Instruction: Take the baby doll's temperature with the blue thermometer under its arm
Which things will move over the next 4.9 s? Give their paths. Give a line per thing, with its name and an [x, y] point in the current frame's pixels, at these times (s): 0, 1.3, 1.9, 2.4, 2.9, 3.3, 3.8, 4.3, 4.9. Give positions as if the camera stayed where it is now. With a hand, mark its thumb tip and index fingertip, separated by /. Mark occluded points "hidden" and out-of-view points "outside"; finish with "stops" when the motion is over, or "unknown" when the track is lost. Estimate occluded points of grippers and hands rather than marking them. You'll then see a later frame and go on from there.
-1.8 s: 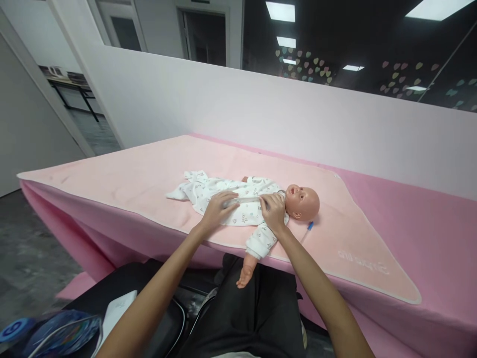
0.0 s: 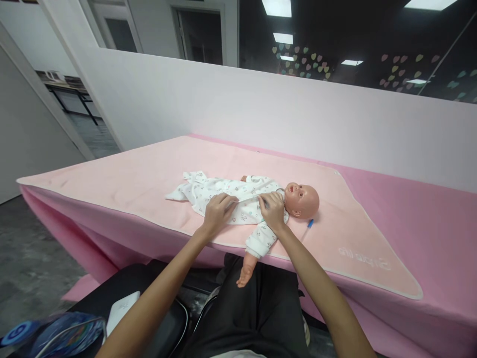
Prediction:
doll's white patterned shirt: [247, 206] hidden [250, 200] [251, 204] [258, 202] stops
right hand: [261, 197]/[258, 199] [332, 240]/[324, 235] [270, 184]/[267, 186] [278, 184]/[278, 183] [281, 194]/[277, 197] [302, 184]/[301, 183] [313, 183]/[294, 188] [312, 187]/[307, 186] [310, 184]/[299, 189]

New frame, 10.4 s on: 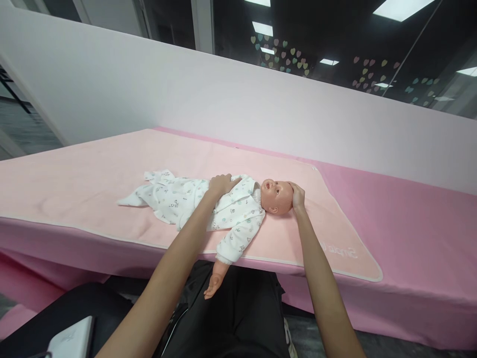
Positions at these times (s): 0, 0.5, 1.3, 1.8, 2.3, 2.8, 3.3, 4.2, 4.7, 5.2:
blue-tipped thermometer: hidden hidden hidden hidden [258, 141] [251, 136] stops
left hand: [242, 178]/[231, 182] [242, 175]/[237, 174] [238, 173]/[239, 168] [237, 173]/[240, 171] [240, 176]/[244, 175] [253, 195]/[256, 192] stops
right hand: [289, 185]/[285, 187] [290, 185]/[286, 188] [271, 181]/[267, 185] [239, 178]/[248, 180] [282, 141]/[277, 150] [276, 138]/[270, 141] stops

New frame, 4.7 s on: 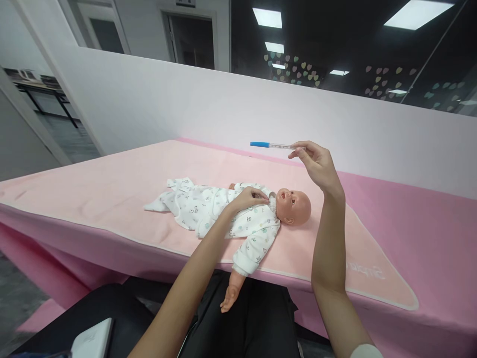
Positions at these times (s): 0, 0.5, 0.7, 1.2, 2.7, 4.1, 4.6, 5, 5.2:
blue-tipped thermometer: [273, 145] [271, 147] [272, 147] [264, 179] [304, 243] stops
left hand: [269, 202]/[268, 201] [269, 202]/[268, 201] [269, 202]/[267, 201] [266, 206]/[270, 203] [265, 201]/[268, 198] [263, 200]/[263, 198] [264, 203]/[266, 200] [261, 203]/[263, 202] [259, 203]/[262, 202]
right hand: [297, 149]/[290, 149] [296, 150]/[289, 150] [296, 150]/[289, 150] [288, 183]/[282, 180] [322, 243]/[320, 241] [266, 203]/[263, 198] [266, 202]/[262, 198] [267, 203]/[263, 200] [267, 203]/[262, 203]

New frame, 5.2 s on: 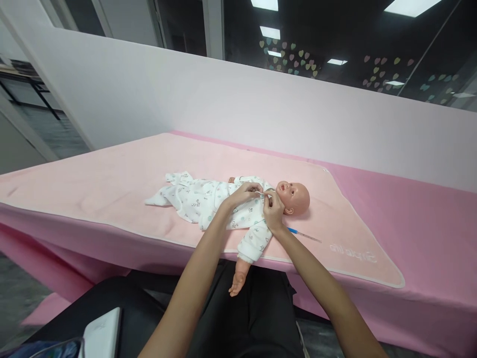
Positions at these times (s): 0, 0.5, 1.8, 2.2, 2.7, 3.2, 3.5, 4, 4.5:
doll's white patterned shirt: [250, 210] [249, 209] [239, 208] stops
left hand: [260, 196]/[262, 195] [257, 195]/[260, 192] [229, 206]/[240, 197] [241, 204]/[241, 202] [244, 201]/[245, 197] [242, 203]/[245, 201] [244, 202]/[244, 201] [245, 203]/[243, 201] [241, 206]/[242, 204]
right hand: [268, 196]/[262, 195] [267, 196]/[259, 193] [247, 200]/[244, 198] [249, 201]/[246, 203] [248, 198]/[244, 199] [250, 200]/[247, 203] stops

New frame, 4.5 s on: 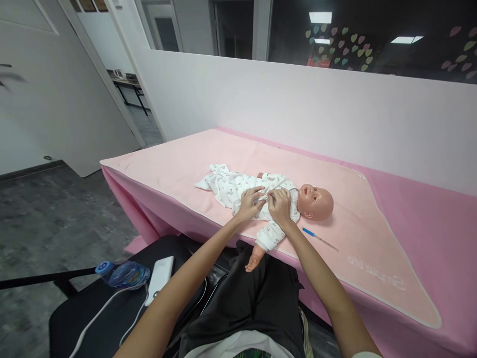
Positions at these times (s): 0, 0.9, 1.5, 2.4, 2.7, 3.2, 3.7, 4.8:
left hand: [264, 200]/[265, 198] [266, 199]/[268, 197] [265, 197]/[268, 196] [265, 197]/[266, 194] [262, 197]/[265, 194] [254, 196]/[258, 192] [243, 193]/[251, 191] [254, 196]/[256, 193]
right hand: [271, 197]/[267, 198] [272, 195]/[270, 190] [273, 195]/[270, 189] [274, 195]/[270, 195] [269, 198]/[267, 195] [269, 195]/[268, 193] [251, 196]/[250, 194] [259, 192]/[255, 193]

